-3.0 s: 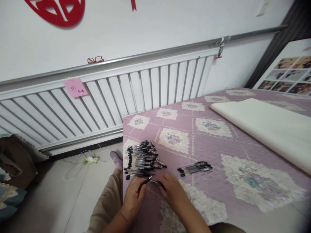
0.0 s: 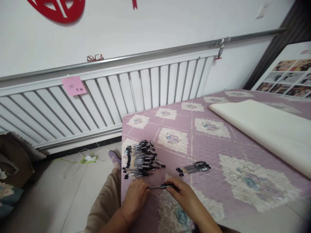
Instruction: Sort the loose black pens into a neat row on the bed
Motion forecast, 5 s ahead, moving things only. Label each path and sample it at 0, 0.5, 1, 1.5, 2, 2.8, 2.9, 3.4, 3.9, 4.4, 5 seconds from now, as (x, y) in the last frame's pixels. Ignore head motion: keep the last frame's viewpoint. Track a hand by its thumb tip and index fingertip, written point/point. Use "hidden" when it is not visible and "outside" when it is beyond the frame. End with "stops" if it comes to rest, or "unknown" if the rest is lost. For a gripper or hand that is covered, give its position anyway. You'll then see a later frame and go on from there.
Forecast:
black gel pen: (159, 187) (161, 188) (207, 179) (201, 175) stops
black gel pen: hidden hidden hidden hidden hidden (139, 175) (139, 175) (139, 177) (143, 182) (148, 187) (148, 189)
clear and black pen cap: (168, 186) (169, 185) (217, 178) (212, 173) stops
left hand: (148, 188)/(149, 190) (150, 193)/(152, 191) (151, 193)/(153, 190) (152, 192)/(153, 191) (150, 190)/(153, 190) (137, 183)/(140, 177) (138, 183)/(140, 178) (142, 186)/(144, 182) (141, 186)/(144, 184) (145, 190)/(150, 185) (146, 190)/(150, 188)
right hand: (167, 187)/(164, 184) (168, 184)/(165, 180) (214, 175)/(213, 171) (214, 171)/(214, 167) (211, 172)/(210, 169) (157, 173)/(153, 173) (156, 171)/(152, 172) (155, 171)/(153, 173) (165, 173)/(159, 169) (166, 183)/(164, 182) (165, 188)/(161, 187)

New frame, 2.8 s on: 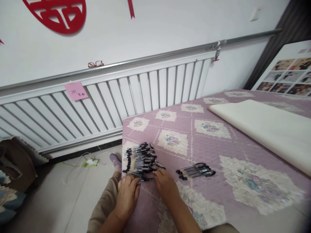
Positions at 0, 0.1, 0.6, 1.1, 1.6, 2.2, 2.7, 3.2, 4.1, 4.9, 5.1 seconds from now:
black gel pen: (138, 177) (139, 178) (139, 179) (143, 185) (148, 190) stops
left hand: (137, 186)/(140, 179) (138, 186)/(140, 181) (142, 189)/(144, 185) (141, 189)/(143, 187) (145, 193)/(150, 188) (146, 193)/(150, 190) stops
right hand: (157, 175)/(153, 175) (156, 174)/(152, 174) (155, 173)/(153, 175) (164, 175)/(159, 171) (165, 185)/(164, 184) (164, 191)/(161, 189) (159, 192)/(156, 192) (158, 192)/(155, 193) (156, 193)/(155, 195) (155, 192)/(155, 194) (154, 191)/(153, 191)

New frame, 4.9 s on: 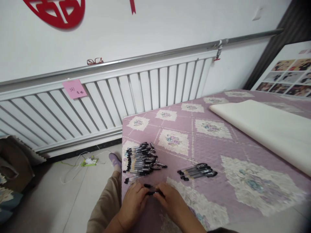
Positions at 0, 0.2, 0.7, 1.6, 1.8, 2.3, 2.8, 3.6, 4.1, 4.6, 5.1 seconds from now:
black gel pen: (148, 193) (148, 192) (147, 193) (147, 191) (148, 192) (149, 192) (151, 193) (152, 191) (152, 193) (182, 189) (210, 185)
clear and black pen cap: (162, 166) (162, 166) (162, 166) (161, 176) (171, 180) (165, 191) (160, 193) (162, 190) (162, 191) (197, 189) (225, 185)
right hand: (156, 193)/(156, 195) (155, 192)/(155, 192) (155, 188)/(156, 194) (164, 179)/(159, 176) (167, 181)/(167, 177) (163, 192)/(161, 190) (159, 195)/(156, 194) (161, 193)/(158, 191) (161, 195)/(157, 193) (192, 187)/(188, 184) (221, 181)/(220, 174)

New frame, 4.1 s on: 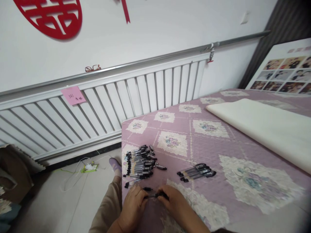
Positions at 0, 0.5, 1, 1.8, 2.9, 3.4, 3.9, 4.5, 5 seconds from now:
black gel pen: (152, 195) (181, 190) (209, 185) (203, 185) (195, 189) hidden hidden (202, 181) (202, 181)
clear and black pen cap: (161, 194) (194, 189) (222, 184) (214, 181) hidden hidden hidden (213, 177) (213, 177)
left hand: (145, 198)/(148, 198) (147, 200)/(149, 194) (148, 199)/(149, 195) (148, 198)/(149, 194) (147, 197)/(149, 194) (147, 196)/(149, 194) (146, 197)/(149, 194) (140, 192)/(145, 185) (141, 192)/(147, 189)
right hand: (160, 197)/(156, 196) (190, 188)/(187, 185) (218, 180)/(217, 174) (218, 180)/(215, 175) (188, 192)/(189, 169) (188, 184)/(188, 168) (181, 180)/(183, 168) (162, 187)/(158, 184) (159, 178)/(158, 178)

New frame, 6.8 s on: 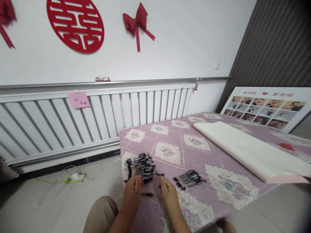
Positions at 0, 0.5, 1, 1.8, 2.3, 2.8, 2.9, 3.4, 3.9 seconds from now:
left hand: (139, 176)/(143, 186) (140, 173)/(144, 181) (143, 199)/(148, 194) (144, 199)/(148, 198) stops
right hand: (161, 176)/(160, 188) (163, 172)/(160, 181) (160, 179)/(159, 175) (155, 172)/(155, 169) (158, 172)/(157, 172) (159, 190)/(158, 190) (158, 190)/(158, 190) (155, 193)/(153, 192) (154, 195)/(152, 195)

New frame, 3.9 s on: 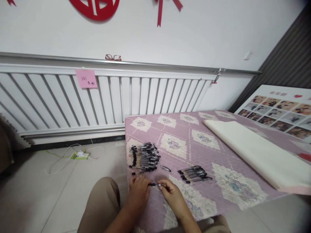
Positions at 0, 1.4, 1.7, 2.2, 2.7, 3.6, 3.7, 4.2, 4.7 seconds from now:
right hand: (160, 185)/(157, 184) (159, 187)/(157, 186) (158, 186)/(156, 186) (157, 185)/(156, 183) (157, 185)/(156, 188) (158, 183)/(158, 181) (158, 183)/(158, 183) (158, 181)/(161, 190) (159, 181)/(160, 187)

